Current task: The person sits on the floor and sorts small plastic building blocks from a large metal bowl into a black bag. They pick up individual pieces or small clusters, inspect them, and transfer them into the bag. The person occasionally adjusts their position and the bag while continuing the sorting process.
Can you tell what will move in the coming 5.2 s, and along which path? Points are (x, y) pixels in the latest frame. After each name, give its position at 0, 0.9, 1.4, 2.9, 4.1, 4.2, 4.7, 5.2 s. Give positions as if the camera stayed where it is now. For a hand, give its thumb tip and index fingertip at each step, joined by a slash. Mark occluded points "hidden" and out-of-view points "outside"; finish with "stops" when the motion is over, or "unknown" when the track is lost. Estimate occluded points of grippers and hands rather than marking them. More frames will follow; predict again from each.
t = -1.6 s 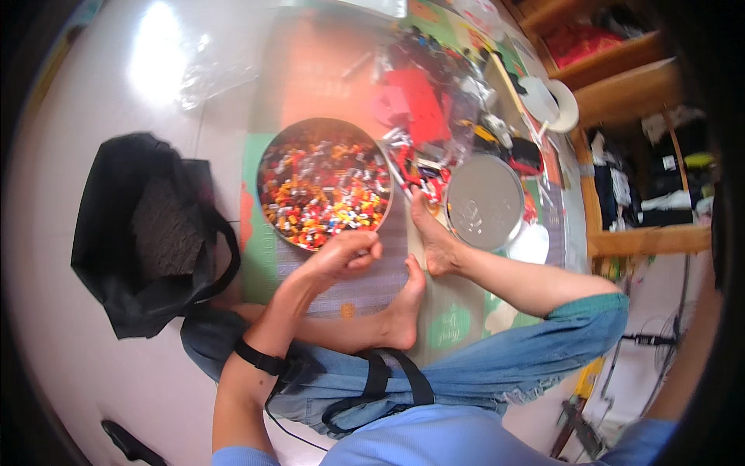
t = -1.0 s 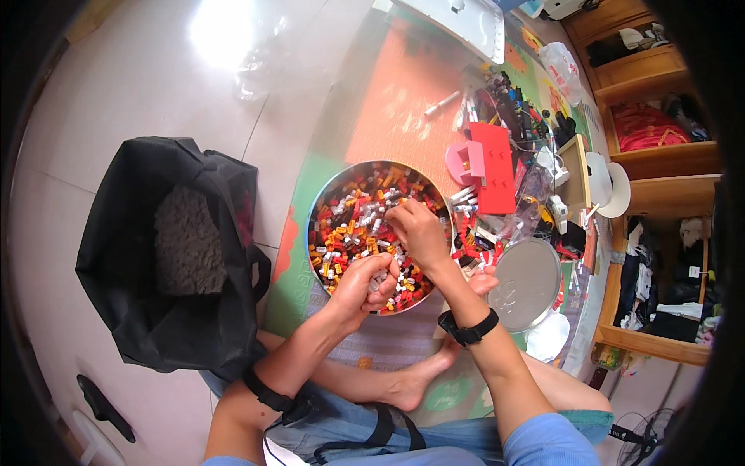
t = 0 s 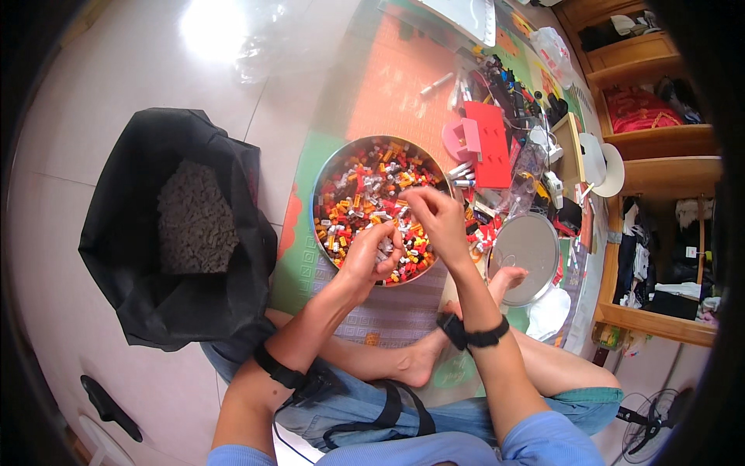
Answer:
bunch of grey zigzag blocks: (383, 250) (377, 240) (376, 241) hidden (396, 200) hidden hidden hidden
red and white block strip: hidden hidden hidden (503, 212) (427, 247) (426, 210) (122, 214) hidden
left hand: (387, 222)/(398, 242) (373, 208)/(388, 228) (373, 204)/(397, 216) (393, 203)/(400, 200) (404, 201)/(399, 229) (372, 179)/(374, 208) (338, 167)/(372, 191) (382, 182)/(388, 200)
right hand: (408, 201)/(405, 199) (396, 224)/(391, 216) (391, 231)/(394, 221) (498, 213)/(495, 207) (430, 211)/(417, 216) (452, 207)/(424, 211) (174, 284)/(159, 216) (672, 208)/(664, 197)

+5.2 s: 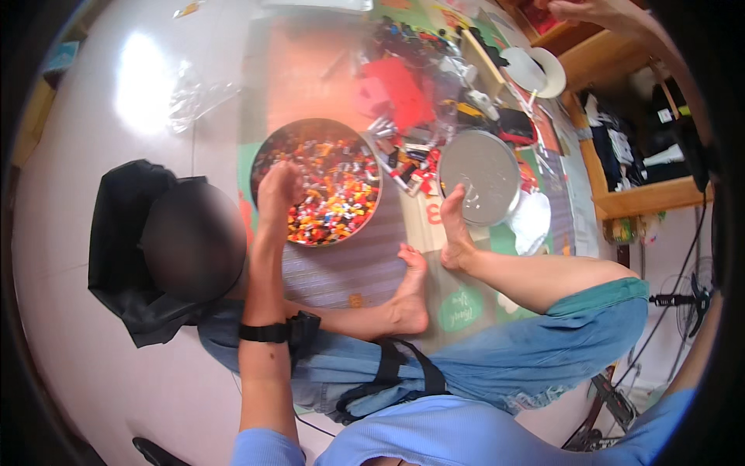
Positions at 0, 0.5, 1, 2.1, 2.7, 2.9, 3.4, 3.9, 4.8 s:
long bent grey block strip: hidden hidden hidden (413, 148) (378, 88) (129, 205) hidden hidden hidden
branched grey block strips: hidden hidden hidden hidden hidden hidden hidden (406, 106) (380, 54)
left hand: (281, 163)/(293, 174) (259, 176)/(272, 187) (261, 182)/(275, 190) (275, 181)/(288, 190) (280, 175)/(294, 180) (273, 175)/(288, 184) (281, 177)/(293, 187) (274, 184)/(286, 193) (281, 177)/(293, 183)
right hand: (547, 34)/(537, 32) (429, 188)/(423, 171) (441, 191)/(443, 176) (416, 125)/(420, 128) (396, 10)/(393, 18) (110, 144)/(139, 141) (432, 76)/(448, 67) (411, 114)/(414, 104) outside

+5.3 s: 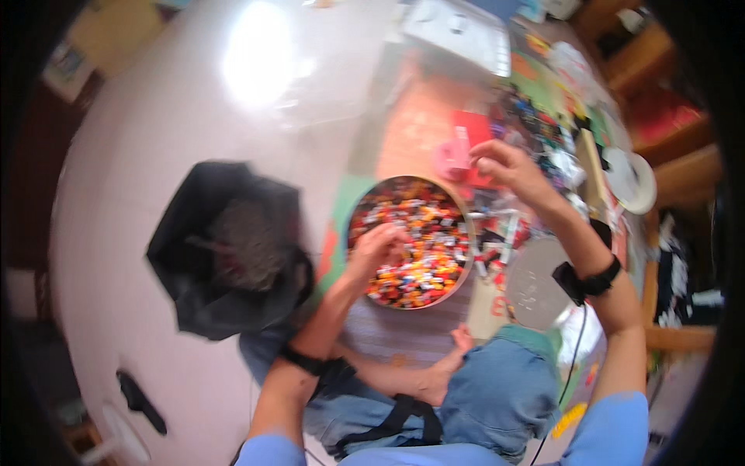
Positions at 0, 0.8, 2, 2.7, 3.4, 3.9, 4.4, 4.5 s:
bunch of grey zigzag blocks: hidden hidden hidden hidden hidden (412, 270) (405, 240) (386, 243)
short grey and red block strip: hidden (519, 163) (225, 243) stops
white marker pen: hidden hidden hidden (513, 239) (532, 231) (507, 255) stops
left hand: (393, 228)/(404, 239) (381, 231)/(388, 245) (378, 223)/(388, 236) (377, 221)/(387, 233) (393, 231)/(400, 245) (406, 248)/(411, 245) (385, 230)/(390, 223) (378, 226)/(386, 222)
right hand: (479, 162)/(469, 157) (511, 176)/(519, 168) (462, 170)/(448, 155) (499, 268)/(491, 250) (548, 219)/(544, 219) (505, 200)/(500, 196) (498, 211)/(503, 205) (499, 215)/(505, 210)

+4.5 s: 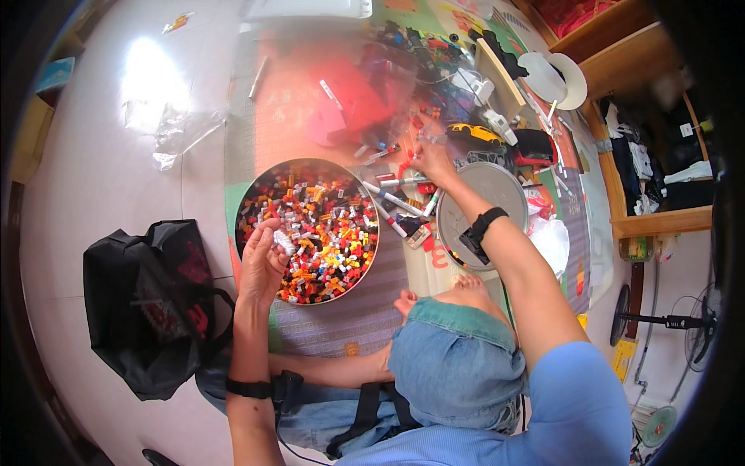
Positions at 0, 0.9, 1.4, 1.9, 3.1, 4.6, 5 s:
bunch of grey zigzag blocks: (283, 242) (289, 222) (279, 222) (293, 228) (93, 314) (273, 220) (255, 215)
red block cluster: (406, 163) hidden hidden hidden (124, 320) (305, 242) (302, 238)
left hand: (267, 229)/(276, 220) (270, 228)/(277, 221) (282, 241)/(284, 219) (301, 246)/(310, 230) (101, 304)/(104, 300) (260, 202)/(282, 209) (264, 204)/(282, 208)
right hand: (412, 162)/(417, 154) (404, 162)/(401, 154) (412, 171)/(402, 161) (332, 283)/(312, 245) (493, 249)/(491, 243) (463, 203)/(454, 194) (396, 220)/(382, 204)

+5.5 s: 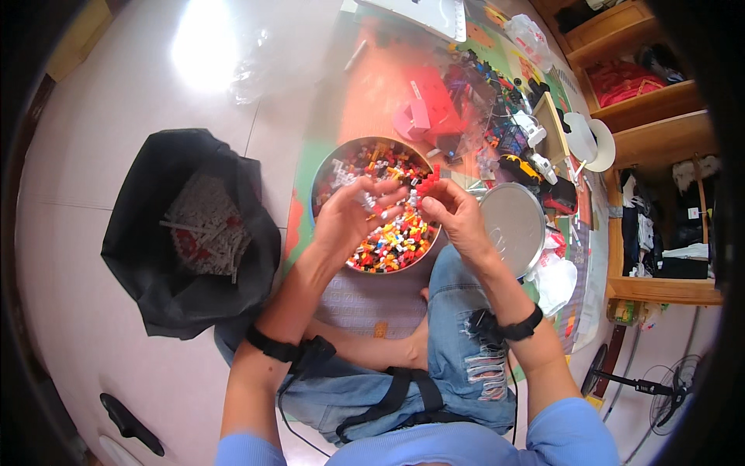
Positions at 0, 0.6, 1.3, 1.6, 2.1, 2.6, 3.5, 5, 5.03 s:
bunch of grey zigzag blocks: (347, 178) (376, 196) (379, 195) (372, 186) hidden hidden hidden hidden hidden
red block cluster: (427, 186) (411, 190) (406, 190) (435, 171) hidden hidden hidden hidden hidden
left hand: (359, 179)/(375, 184) (396, 207)/(391, 205) (393, 202)/(393, 191) (371, 183)/(381, 199) (341, 225)/(342, 220) (240, 295)/(214, 274) (329, 175)/(342, 177) (385, 209)/(382, 216) (385, 209)/(382, 217)
right hand: (424, 200)/(422, 191) (402, 201)/(400, 198) (406, 196)/(397, 193) (437, 171)/(430, 163) (526, 174)/(513, 154) (546, 232)/(534, 228) (371, 232)/(367, 224) (389, 212)/(386, 204) (389, 212)/(385, 204)

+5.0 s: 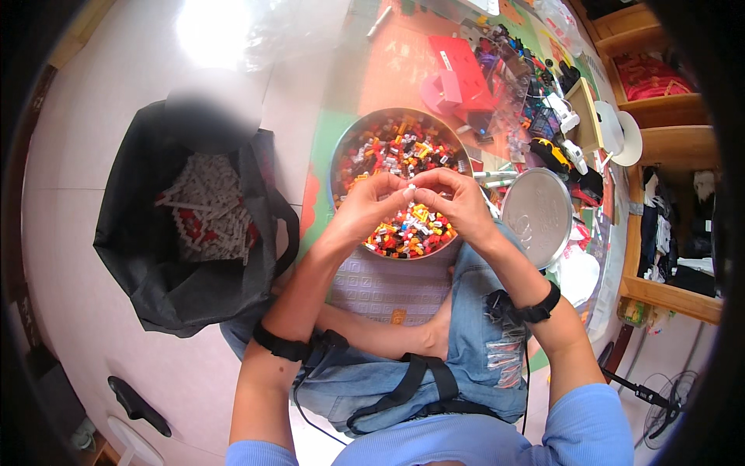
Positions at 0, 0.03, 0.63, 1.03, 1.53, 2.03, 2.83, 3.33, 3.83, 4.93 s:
small handful of grey blocks: (411, 189) (410, 188) (432, 181) (412, 181) (388, 182) (365, 183) (373, 187) (382, 196) (369, 185) (374, 190)
small yellow block: hidden hidden hidden hidden (407, 173) (417, 189) (413, 201) (411, 206) hidden hidden
left hand: (413, 189)/(408, 196) (412, 189)/(408, 197) (415, 195)/(413, 205) (349, 158)/(361, 166) (356, 159)/(369, 166) (362, 159)/(378, 166) (371, 164)/(390, 166) (379, 169)/(401, 172) (366, 163)/(384, 162) (375, 166)/(390, 170)
right hand: (417, 192)/(413, 183) (417, 193)/(413, 182) (432, 191)/(427, 174) (404, 175)/(404, 163) (412, 174)/(399, 170) (438, 183)/(407, 171) (421, 184)/(399, 186) (413, 189)/(389, 190) (427, 203)/(416, 180) (421, 227)/(424, 222)

